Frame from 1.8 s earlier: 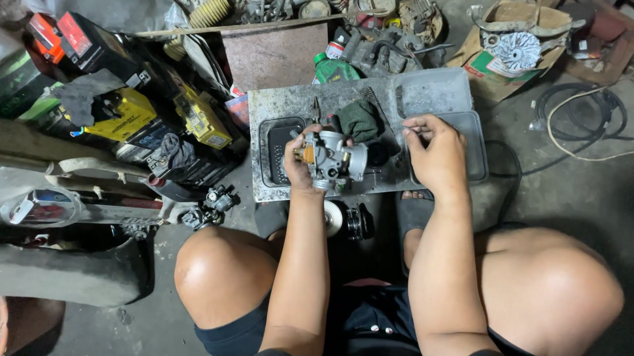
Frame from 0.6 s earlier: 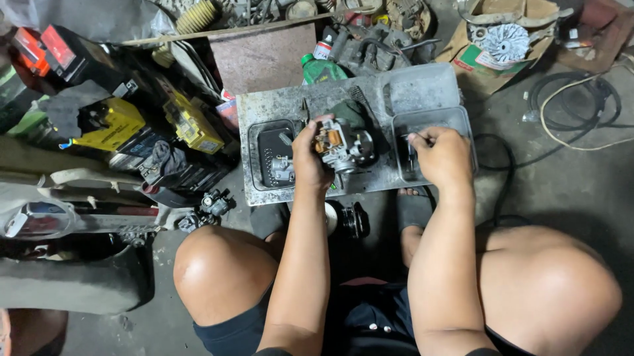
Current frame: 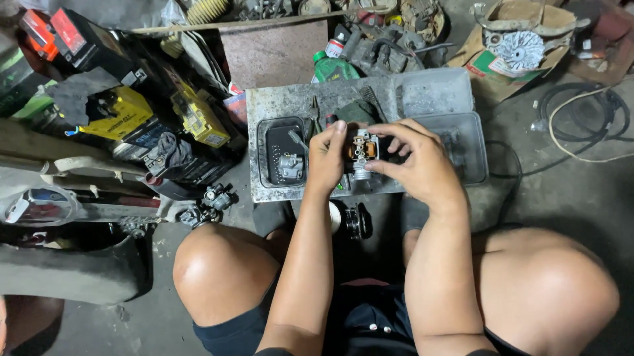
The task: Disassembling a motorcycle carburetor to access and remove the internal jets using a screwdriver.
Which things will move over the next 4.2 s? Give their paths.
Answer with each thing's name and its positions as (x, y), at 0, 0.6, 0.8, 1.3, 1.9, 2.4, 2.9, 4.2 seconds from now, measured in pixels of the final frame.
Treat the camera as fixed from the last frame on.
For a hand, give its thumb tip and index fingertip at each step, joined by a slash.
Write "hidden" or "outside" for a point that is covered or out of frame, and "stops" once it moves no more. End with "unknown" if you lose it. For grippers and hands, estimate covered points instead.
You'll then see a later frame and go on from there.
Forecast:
silver metal carburetor body: (362, 154) (368, 159) (368, 159) (370, 160) (377, 167) (396, 167) (430, 163) (398, 166)
orange carburetor float: (363, 150) (366, 155) (366, 155) (371, 154) (381, 153) (429, 135) (449, 141) (415, 137)
left hand: (345, 123)/(356, 154) (354, 121)/(365, 151) (353, 121)/(367, 146) (357, 126)/(368, 149) (364, 129)/(378, 144) (411, 151)/(412, 125) (437, 144)/(442, 134) (402, 139)/(410, 124)
right hand: (368, 170)/(370, 133) (371, 167)/(365, 143) (370, 167)/(365, 142) (373, 168)/(371, 139) (385, 167)/(385, 141) (433, 144)/(433, 126) (462, 144)/(452, 134) (409, 157)/(418, 120)

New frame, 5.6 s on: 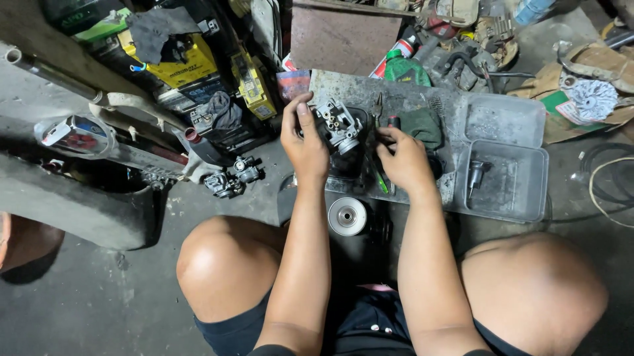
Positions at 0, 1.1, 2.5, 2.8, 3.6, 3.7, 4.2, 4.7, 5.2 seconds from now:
silver metal carburetor body: (338, 126) (418, 162) (397, 150) (393, 154) (412, 178) stops
red and black screwdriver handle: (393, 124) hidden (395, 131) (398, 132) (394, 114) (392, 112) stops
steel screwdriver shaft: hidden hidden hidden hidden (428, 154) (428, 153) (486, 140) (474, 139) (467, 138)
left hand: (302, 105)/(311, 96) (398, 129)/(418, 124) (372, 121)/(390, 120) (371, 122)/(387, 120) (408, 144)/(424, 123) (408, 143)/(422, 120) (408, 141)/(415, 109) (411, 143)/(420, 112) (407, 143)/(414, 110)
right hand: (380, 148)/(378, 134) (445, 160)/(444, 144) (408, 181)/(418, 173) (405, 177)/(402, 171) (432, 160)/(428, 155) (435, 162)/(430, 157) (488, 140)/(494, 137) (477, 139)/(483, 136) (470, 142)/(476, 136)

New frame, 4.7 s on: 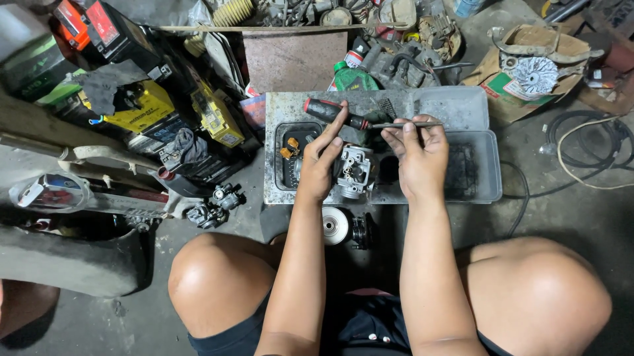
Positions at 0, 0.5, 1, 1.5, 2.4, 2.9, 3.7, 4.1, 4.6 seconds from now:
red and black screwdriver handle: (336, 114) (333, 114) (325, 111) (344, 115) (465, 111) (469, 123) (451, 141) (447, 146) (442, 148)
steel screwdriver shaft: (406, 125) (400, 125) (385, 130) (389, 144) (388, 153) hidden hidden hidden hidden
left hand: (344, 139)/(347, 109) (340, 140)/(341, 108) (333, 140)/(334, 108) (354, 143)/(360, 115) (370, 151)/(368, 139) (374, 153)/(374, 141) (377, 156)/(372, 145) (379, 157)/(372, 149) (378, 159)/(374, 154)
right hand: (412, 125)/(416, 121) (406, 128)/(411, 122) (390, 135)/(396, 130) (381, 148)/(385, 142) (443, 134)/(420, 125) (445, 142)/(416, 138) (442, 165)/(400, 158) (421, 163)/(396, 164) (414, 167)/(396, 171)

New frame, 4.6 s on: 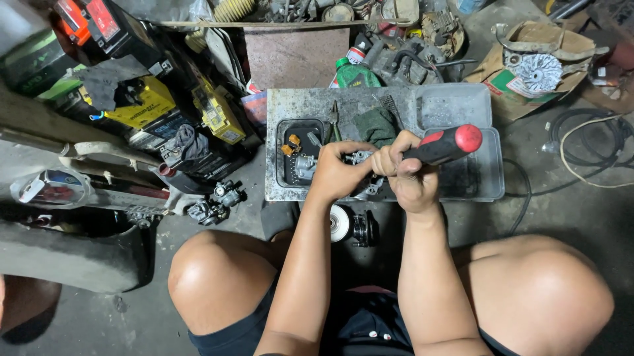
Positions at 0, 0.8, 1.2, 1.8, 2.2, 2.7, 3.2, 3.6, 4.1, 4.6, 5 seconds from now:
silver metal carburetor body: (365, 170) (364, 172) (365, 176) (362, 171) (361, 168) (359, 167) (358, 165) (359, 165) (359, 164) (357, 164) (354, 161)
red and black screwdriver handle: (444, 145) (439, 145) (438, 126) (429, 142) (421, 136) (424, 130) (418, 126) (413, 129) (411, 132) (423, 137) (427, 148)
left hand: (379, 156)/(374, 151) (375, 160)/(372, 155) (379, 159)/(375, 155) (370, 149)/(370, 149) (371, 150)/(366, 148) (370, 149)/(366, 146) (368, 148)/(364, 146) (373, 150)/(367, 147) (373, 151)/(366, 147) (368, 145)/(363, 144) (364, 142)/(362, 143)
right hand: (415, 164)/(396, 168) (412, 166)/(394, 174) (416, 151)/(394, 136) (376, 168)/(389, 148) (381, 158)/(381, 136) (381, 152)/(390, 117) (389, 152)/(468, 102) (384, 156)/(443, 113) (379, 156)/(436, 118) (393, 150)/(451, 113) (399, 156)/(451, 124)

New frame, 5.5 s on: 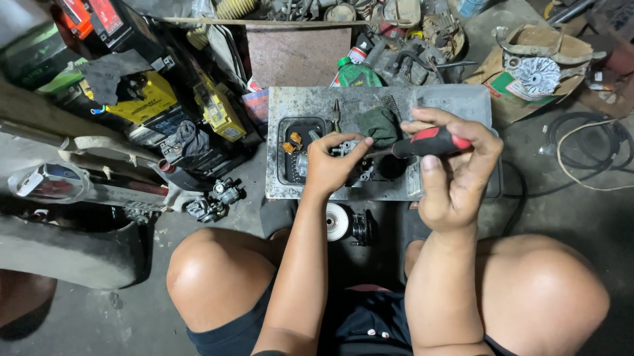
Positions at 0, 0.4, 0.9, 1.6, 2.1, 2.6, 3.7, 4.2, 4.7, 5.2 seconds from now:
silver metal carburetor body: (355, 159) (355, 160) (353, 159) (344, 152) stops
red and black screwdriver handle: (432, 143) (432, 144) (425, 156) (414, 142) (411, 148) (409, 151) (406, 143) (406, 142) (415, 143) (417, 141)
steel screwdriver shaft: (377, 154) (377, 154) (374, 154) (360, 148) (358, 148) (356, 148) (354, 146) (356, 146) stops
left hand: (368, 144)/(363, 141) (360, 138)/(360, 138) (356, 134)/(357, 135) (355, 137)/(350, 130) (351, 135)/(346, 129) stops
right hand: (427, 153)/(452, 125) (429, 151)/(451, 113) (435, 164)/(427, 139) (410, 152)/(451, 119) (420, 165)/(427, 125) (418, 163)/(419, 130) (398, 145)/(435, 113) (397, 150)/(441, 115) (412, 147)/(436, 118) (414, 155)/(457, 113)

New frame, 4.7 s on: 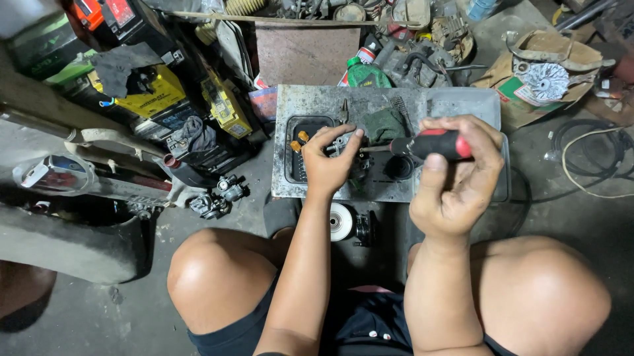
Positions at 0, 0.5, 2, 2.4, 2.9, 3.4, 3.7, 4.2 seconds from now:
red and black screwdriver handle: (433, 145) (433, 144) (429, 146) (426, 151) (429, 151) (427, 153) (428, 148) (424, 155)
right hand: (430, 150)/(455, 121) (429, 158)/(477, 117) (426, 154)/(472, 113) (417, 155)/(458, 120) (439, 165)/(454, 116) (431, 170)/(452, 121) (424, 159)/(469, 120) (428, 166)/(438, 122)

